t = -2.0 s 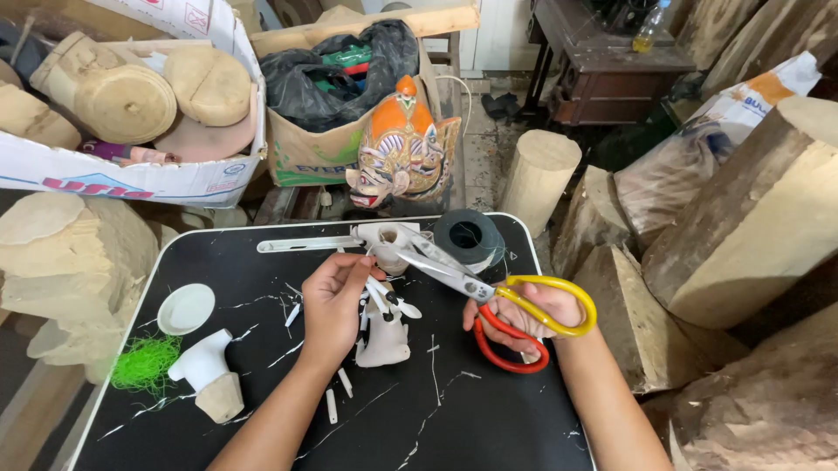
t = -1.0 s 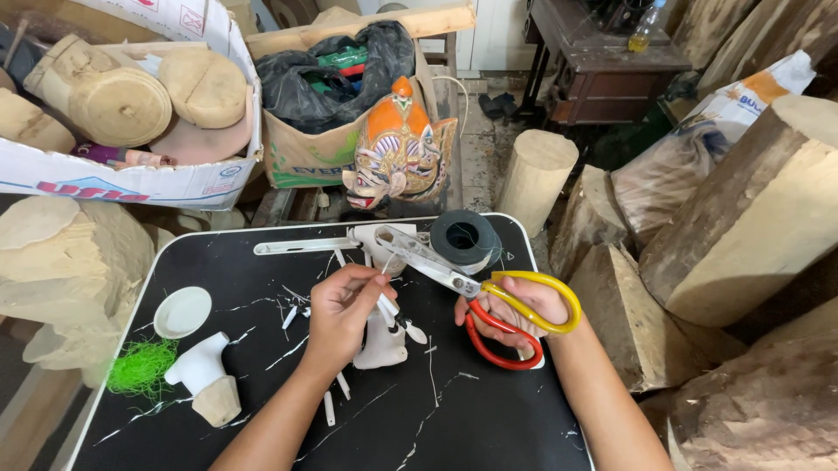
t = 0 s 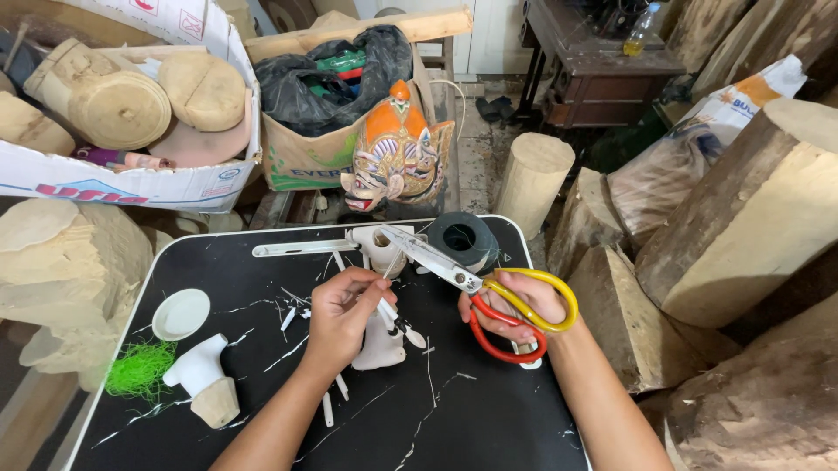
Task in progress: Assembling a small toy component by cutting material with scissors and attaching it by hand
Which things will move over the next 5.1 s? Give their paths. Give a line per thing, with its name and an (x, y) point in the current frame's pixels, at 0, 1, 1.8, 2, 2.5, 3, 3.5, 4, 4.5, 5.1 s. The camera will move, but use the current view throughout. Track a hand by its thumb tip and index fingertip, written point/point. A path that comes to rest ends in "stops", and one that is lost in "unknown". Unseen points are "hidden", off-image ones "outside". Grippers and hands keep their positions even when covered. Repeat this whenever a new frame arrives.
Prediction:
scissors with red and yellow handles: (474, 284) (475, 284) (474, 283) (474, 282) (474, 285) (473, 285) (477, 277) (476, 343) (432, 387) (420, 378)
small white jointed puppet arm with string: (393, 315) (395, 317) (395, 317) (395, 316) (395, 316) (394, 316) (391, 318) (386, 302) (395, 300) (404, 291)
right hand: (503, 274)/(468, 318) (521, 262)/(465, 311) (522, 257)/(469, 304) (520, 258)/(469, 307) (528, 258)/(464, 313) (525, 258)/(470, 306) (519, 281)/(457, 312) (473, 390)/(445, 349) (474, 392)/(416, 357) (453, 382)/(422, 353)

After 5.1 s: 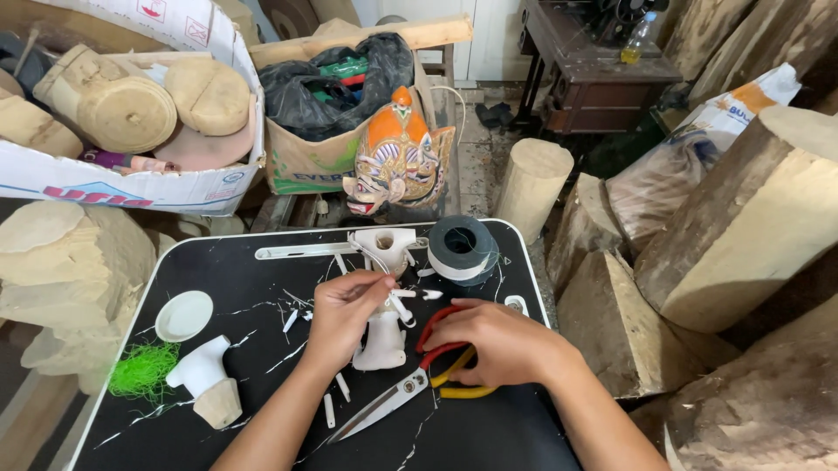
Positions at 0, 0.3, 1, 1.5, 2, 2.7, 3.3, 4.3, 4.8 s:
small white jointed puppet arm with string: (406, 293) (411, 295) (412, 297) (403, 303) (415, 310) (421, 306) (419, 304) (413, 319) (400, 307)
dark spool of white string: (460, 249) (460, 249) (460, 249) (428, 262) (415, 271) stops
white puppet torso with wooden base: (384, 250) (384, 250) (384, 250) (364, 253) (331, 285) stops
left hand: (392, 283)/(395, 276) (399, 290)/(396, 284) (405, 290)/(401, 286) (377, 280)/(376, 281) (397, 292)/(391, 295) (388, 284)/(392, 286) (396, 294)/(394, 292) (402, 293)/(400, 288) (393, 294)/(394, 292)
right hand: (454, 383)/(423, 354) (405, 313)/(412, 282) (400, 299)/(404, 287) (383, 295)/(387, 282) (401, 304)/(401, 293) (403, 298)/(404, 288) (408, 306)/(399, 289) (413, 296)/(405, 288) (413, 288)/(411, 283)

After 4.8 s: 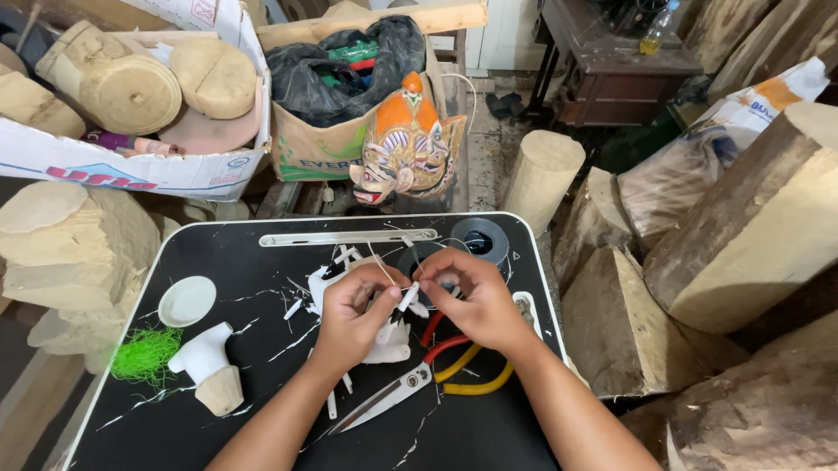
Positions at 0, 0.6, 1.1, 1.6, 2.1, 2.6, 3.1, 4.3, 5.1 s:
small white jointed puppet arm with string: (407, 301) (400, 304) (413, 305) (401, 310) (419, 315) (418, 322) (409, 312) (415, 304) (420, 313)
left hand: (400, 288)/(402, 286) (397, 288)/(395, 291) (405, 299)/(402, 303) (393, 286)/(391, 286) (415, 301)/(415, 293) (417, 309)/(419, 301) (409, 291)/(415, 284) (399, 287)/(397, 296) (401, 291)/(395, 303)
right hand: (421, 283)/(419, 277) (431, 275)/(426, 275) (439, 273)/(435, 273) (428, 282)/(427, 275) (409, 301)/(413, 295) (412, 301)/(418, 293) (416, 288)/(415, 277) (408, 312)/(406, 284) (413, 301)/(405, 291)

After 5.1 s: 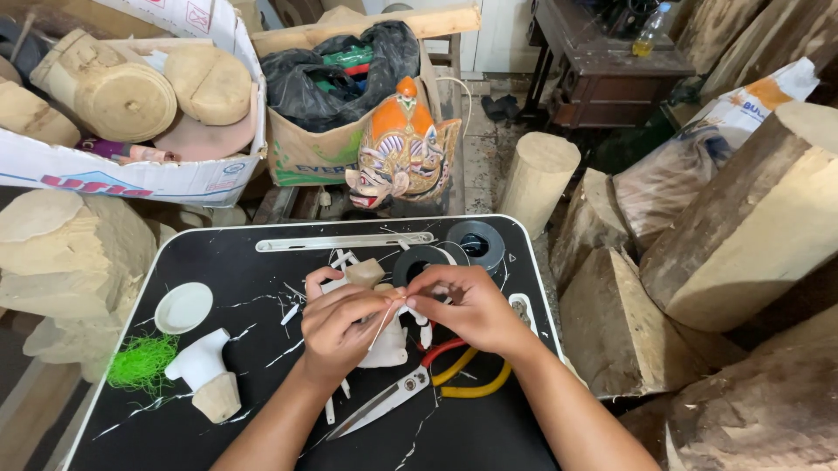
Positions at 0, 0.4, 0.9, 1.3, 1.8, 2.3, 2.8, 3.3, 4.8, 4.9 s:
small white jointed puppet arm with string: (418, 315) (416, 314) (423, 302) (423, 316) (393, 307) (402, 323) (399, 301) (414, 322) (402, 314) (400, 320)
left hand: (399, 293)/(393, 305) (403, 296)/(395, 304) (400, 292)/(389, 290) (403, 298)/(381, 282) (379, 285)/(357, 287) (405, 304)/(379, 294) (387, 295)/(352, 281) (396, 304)/(370, 291) (372, 292)/(346, 265) (377, 296)/(350, 263)
right hand: (411, 304)/(403, 294) (419, 291)/(411, 288) (437, 268)/(440, 259) (454, 268)/(448, 269) (446, 283)/(435, 287) (410, 317)/(416, 303) (401, 304)/(404, 294) (427, 302)/(430, 310) (421, 281)/(426, 299) (419, 277)/(421, 291)

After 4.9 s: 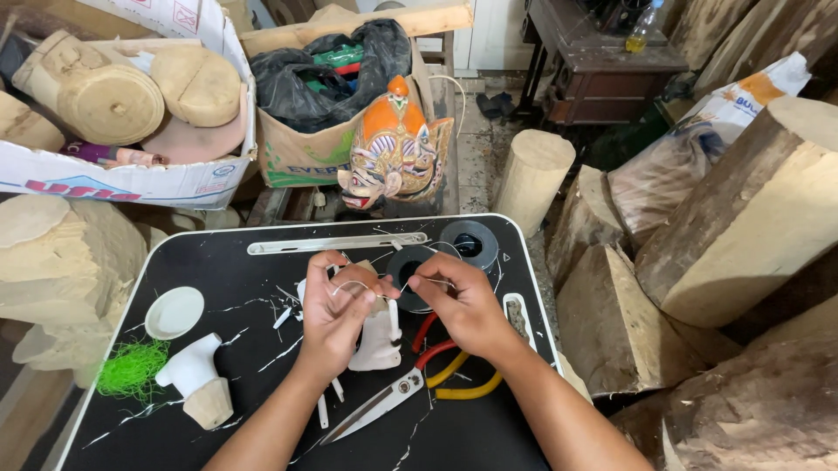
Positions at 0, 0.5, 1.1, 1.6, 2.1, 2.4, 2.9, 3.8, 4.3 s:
small white jointed puppet arm with string: (394, 319) (382, 328) (384, 325) (381, 325) (395, 342) (404, 340) (404, 339) (419, 322) (401, 334)
left hand: (370, 295)/(343, 262) (388, 299)/(344, 247) (388, 301)/(351, 260) (378, 289)/(352, 264) (399, 317)/(378, 285) (404, 314)/(380, 272) (401, 308)/(386, 281) (393, 298)/(370, 288) (395, 297)/(371, 291)
right hand: (413, 276)/(415, 289) (409, 289)/(405, 280) (407, 286)/(408, 280) (400, 305)/(399, 296) (402, 298)/(403, 288) (398, 299)/(397, 287) (401, 301)/(408, 249) (398, 300)/(396, 285) (400, 303)/(398, 287)

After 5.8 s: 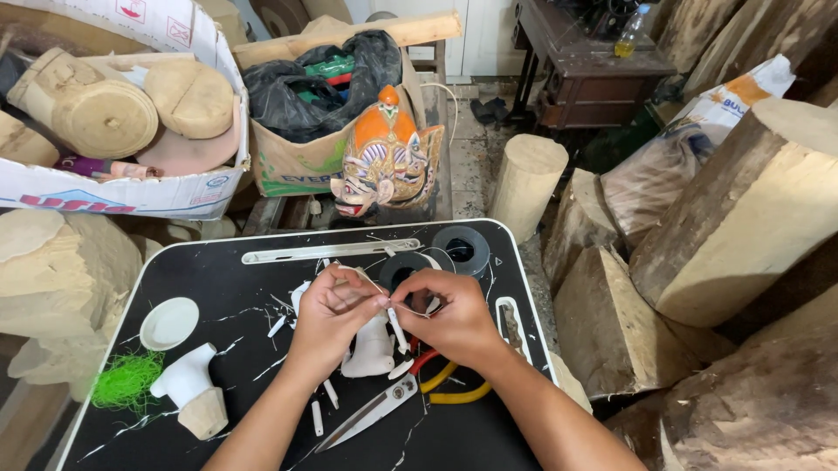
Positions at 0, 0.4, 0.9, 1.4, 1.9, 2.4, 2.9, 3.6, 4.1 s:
small white jointed puppet arm with string: (398, 334) (397, 333) (397, 331) (398, 332) (397, 332) (397, 334) (379, 331) stops
left hand: (386, 301)/(361, 287) (384, 302)/(360, 288) (386, 304)/(362, 287) (390, 307)/(366, 289) (391, 309)/(369, 299) (393, 306)/(373, 315) (385, 309)/(367, 318) (387, 313)/(359, 324) (388, 307)/(369, 320)

